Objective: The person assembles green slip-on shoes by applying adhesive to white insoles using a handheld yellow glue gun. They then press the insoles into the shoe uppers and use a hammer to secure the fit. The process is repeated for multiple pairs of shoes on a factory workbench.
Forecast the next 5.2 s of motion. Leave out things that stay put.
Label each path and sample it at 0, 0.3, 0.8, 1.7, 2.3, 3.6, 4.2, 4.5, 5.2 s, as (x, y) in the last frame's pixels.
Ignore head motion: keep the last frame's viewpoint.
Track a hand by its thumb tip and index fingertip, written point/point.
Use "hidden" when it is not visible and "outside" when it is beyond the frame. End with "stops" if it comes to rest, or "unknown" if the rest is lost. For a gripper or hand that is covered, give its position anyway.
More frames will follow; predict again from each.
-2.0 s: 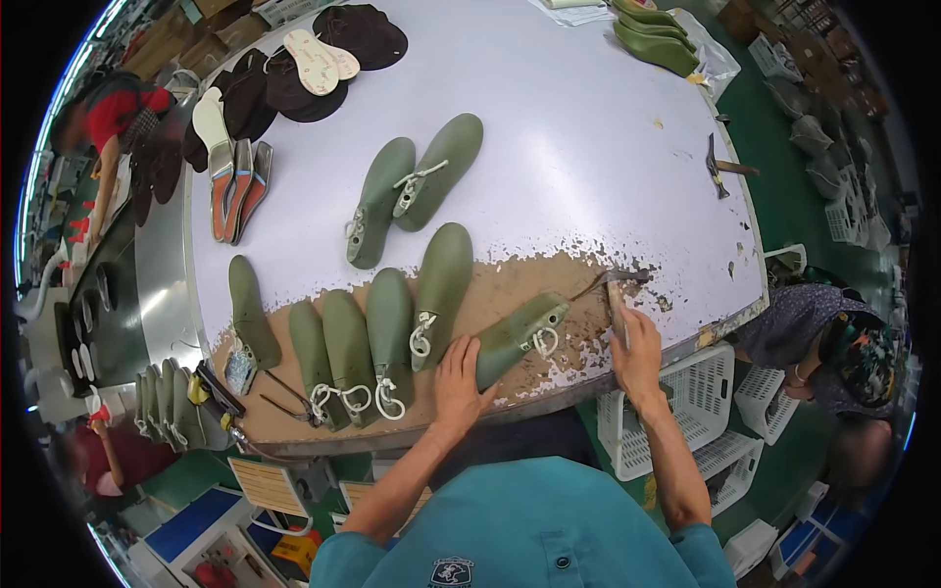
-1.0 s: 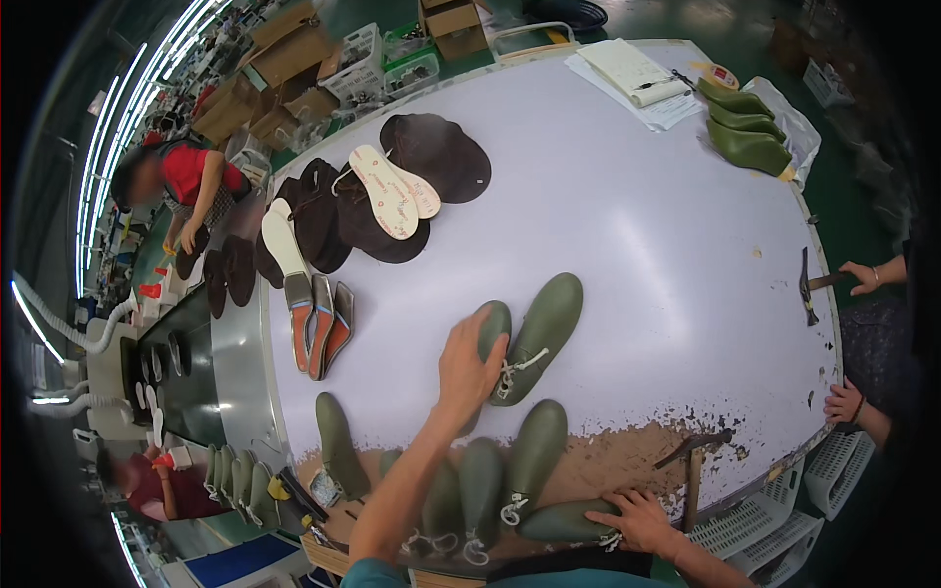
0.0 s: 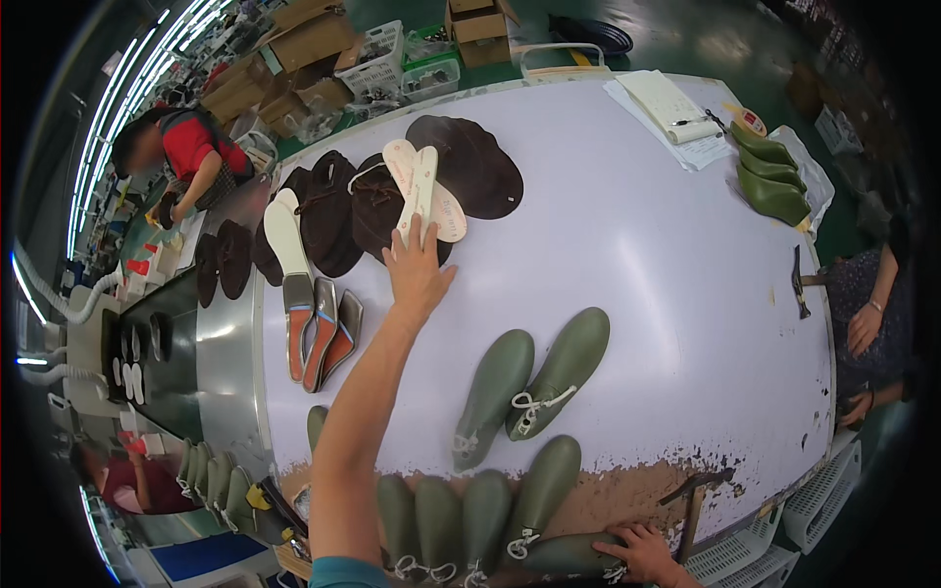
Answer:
green shoe last with white lace: (573, 554) (576, 554) (576, 551) (575, 554) hidden (552, 569) (557, 555) (563, 557) (576, 557)
bundle of dark brown shoe uppers: (469, 165) (469, 165) (469, 165) (469, 165) (469, 173) (163, 248) (190, 322) (243, 350) (243, 350)
stack of white insoles: (419, 191) (432, 188) (416, 201) (441, 230) (610, 420) stops
stack of white insoles: (441, 209) (441, 209) (434, 179) (472, 250) (690, 420) stops
left hand: (451, 270)/(433, 224) (450, 244)/(450, 203) (423, 196)/(398, 170) (469, 290)/(467, 254) (480, 167)/(429, 141) (118, 297)/(143, 263) (147, 312)/(150, 329) (296, 359)/(273, 353) (284, 233)/(267, 239)
right hand: (621, 577)/(595, 545) (617, 580)/(597, 548) (616, 577)/(596, 547) (615, 577)/(596, 548) (613, 579)/(597, 552) (615, 572)/(604, 540) (619, 573)/(613, 538) (620, 575)/(616, 538) (619, 587)/(621, 553)

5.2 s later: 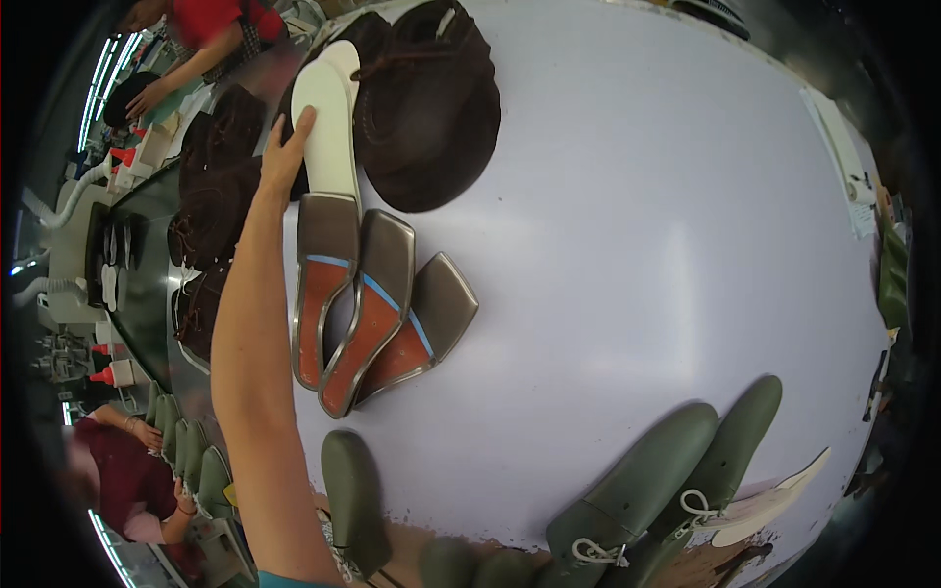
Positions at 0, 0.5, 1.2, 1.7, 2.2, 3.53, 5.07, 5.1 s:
stack of white insoles: (734, 500) (734, 500) (734, 500) (734, 500) (734, 500) outside outside (379, 587)
stack of white insoles: (770, 501) (770, 501) (770, 501) (758, 484) outside outside (686, 586) (686, 586)
left hand: (315, 112)/(283, 122) (413, 107)/(380, 97) outside outside outside outside outside outside
right hand: outside outside outside/(665, 579) (760, 497)/(787, 455) outside/(733, 586) outside outside/(635, 585) outside/(633, 585)

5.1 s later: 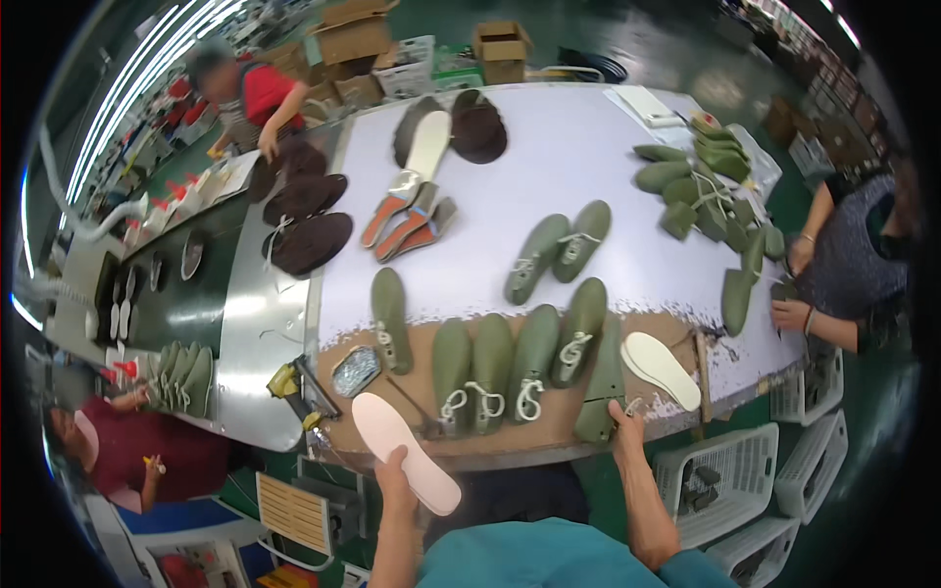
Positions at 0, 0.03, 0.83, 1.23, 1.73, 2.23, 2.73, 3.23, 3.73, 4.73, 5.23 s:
green shoe last with white lace: (603, 385) (602, 384) (412, 355) stops
green shoe last with white lace: (391, 319) (391, 319) (391, 319) (375, 316) (382, 335) (374, 333) (461, 498) (419, 488) (384, 527) (421, 536) (409, 539)
yellow pneumatic nail gun: (298, 394) (298, 394) (298, 394) (298, 394) (298, 394) (298, 394) (298, 394) (298, 394) (298, 394) (305, 387) (415, 530)
stack of white insoles: (404, 451) (400, 452) (360, 442) (349, 429) (352, 431) (342, 472) (354, 318) (375, 373) stops
single white insole: hidden hidden hidden hidden hidden hidden hidden (413, 528) (365, 524) (432, 538) (408, 537)
left hand: (403, 450)/(403, 436) (397, 448)/(398, 436) (324, 429)/(358, 418) (316, 423)/(355, 413) (320, 422)/(353, 418) (308, 469)/(337, 457) (351, 326)/(349, 305) (366, 485)/(388, 464) (349, 529)/(366, 507) (450, 545)/(444, 523) (425, 543)/(412, 523)
right hand: (613, 403)/(618, 395) (613, 402)/(616, 393) (443, 356)/(449, 338) (370, 341)/(386, 322) (374, 364)/(392, 325) (380, 356)/(372, 345) (453, 547)/(444, 497) (421, 534)/(438, 507) (410, 560)/(403, 527) (315, 413)/(306, 387) (404, 528)/(403, 521)

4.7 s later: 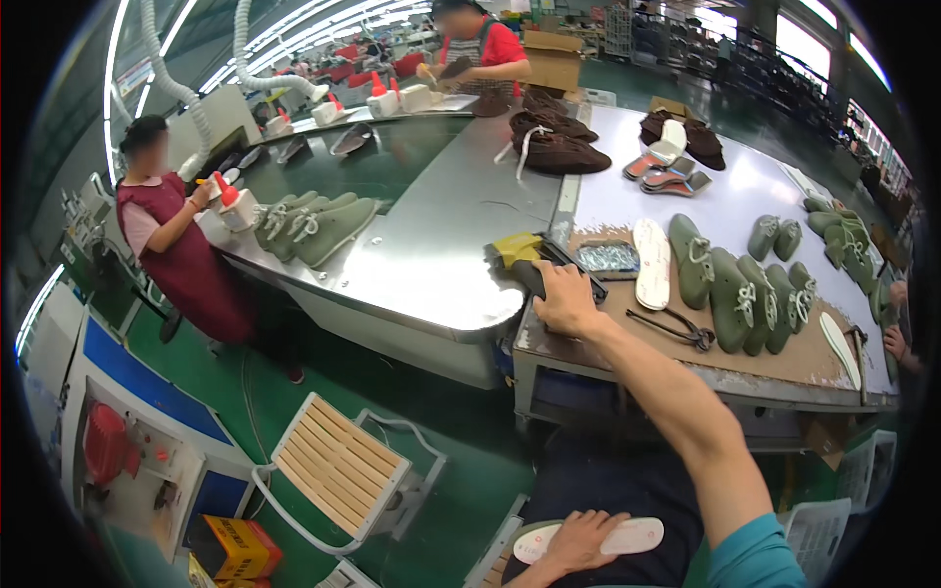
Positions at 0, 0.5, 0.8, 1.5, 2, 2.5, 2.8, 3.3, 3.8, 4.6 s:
green shoe last with white lace: (566, 538) (563, 534) (594, 492) (627, 480) (625, 481) (623, 480) stops
yellow pneumatic nail gun: (535, 266) (784, 376) (770, 441) (713, 533) (679, 536) (668, 538) (665, 542) (654, 531) (631, 526) (620, 537)
single white insole: (591, 539) (565, 531) (572, 495) (630, 482) (620, 479) stops
left hand: (612, 552)/(626, 512) (586, 543)/(588, 506) (584, 516)/(570, 473) (643, 508)/(666, 467) (625, 500)/(647, 460) (621, 501)/(640, 461) (622, 501)/(640, 463) (631, 502)/(650, 465) (605, 501)/(627, 463) (577, 514)/(578, 461)
right hand: (534, 302)/(538, 265) (730, 416)/(738, 397) (779, 438)/(772, 422) (710, 545)/(704, 537) (686, 553)/(689, 524) (676, 556)/(682, 524) (673, 559)/(681, 525) (661, 552)/(676, 514) (642, 544)/(653, 509) (631, 554)/(627, 523)

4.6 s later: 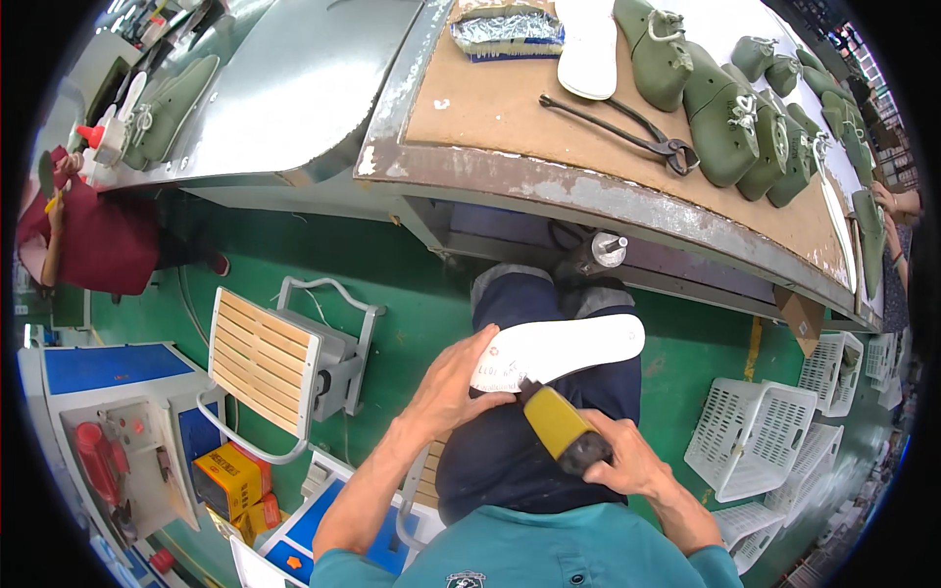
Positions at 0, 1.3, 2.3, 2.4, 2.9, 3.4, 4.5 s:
green shoe last with white lace: (654, 51) (654, 51) (613, 48) (602, 61) (484, 143) (446, 223) (536, 338)
green shoe last with white lace: (556, 357) (192, 107) stops
yellow pneumatic nail gun: (565, 428) (580, 395) stops
single white insole: hidden hidden hidden hidden hidden (832, 233) (534, 333)
left hand: (505, 398)/(496, 329) (357, 72)/(346, 40) (591, 54)/(585, 33) (573, 67)/(575, 54) (402, 252)/(428, 196) (412, 340)/(433, 288) (596, 365)/(596, 299)
right hand: (569, 483)/(570, 418) (788, 268)/(793, 259) (831, 271)/(842, 269) (830, 273)/(840, 269) (824, 273)/(834, 279) (832, 274)/(839, 283) (593, 352)/(584, 326)

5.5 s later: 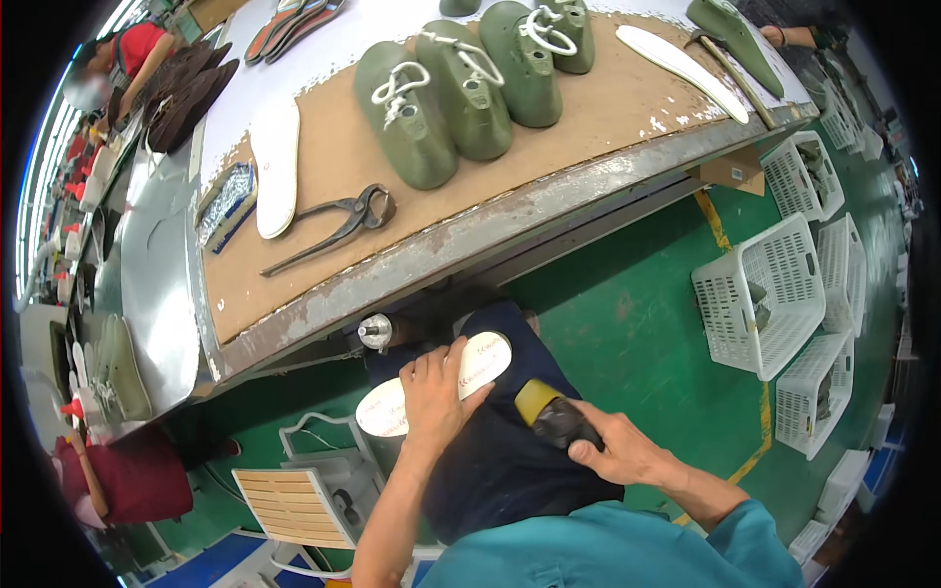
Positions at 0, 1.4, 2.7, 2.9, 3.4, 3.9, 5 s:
green shoe last with white lace: (437, 391) (431, 390) (433, 386) (412, 433) (129, 387) (120, 374) (120, 374)
yellow pneumatic nail gun: (554, 416) (494, 435) (497, 453) (513, 441) (492, 447) (485, 439) (491, 468)
single white insole: (434, 384) (438, 388) (445, 372) (429, 411) hidden hidden hidden
left hand: (485, 388)/(461, 340) (456, 409)/(439, 368) (474, 372)/(455, 322) (470, 410)/(422, 336) (150, 399)/(134, 403) (231, 251)/(209, 239) (196, 241)/(205, 210)
right hand: (561, 454)/(560, 399) (497, 480)/(507, 417) (506, 493)/(515, 429) (521, 474)/(536, 416) (495, 481)/(512, 417) (489, 464)/(490, 421) (449, 257)/(481, 182)

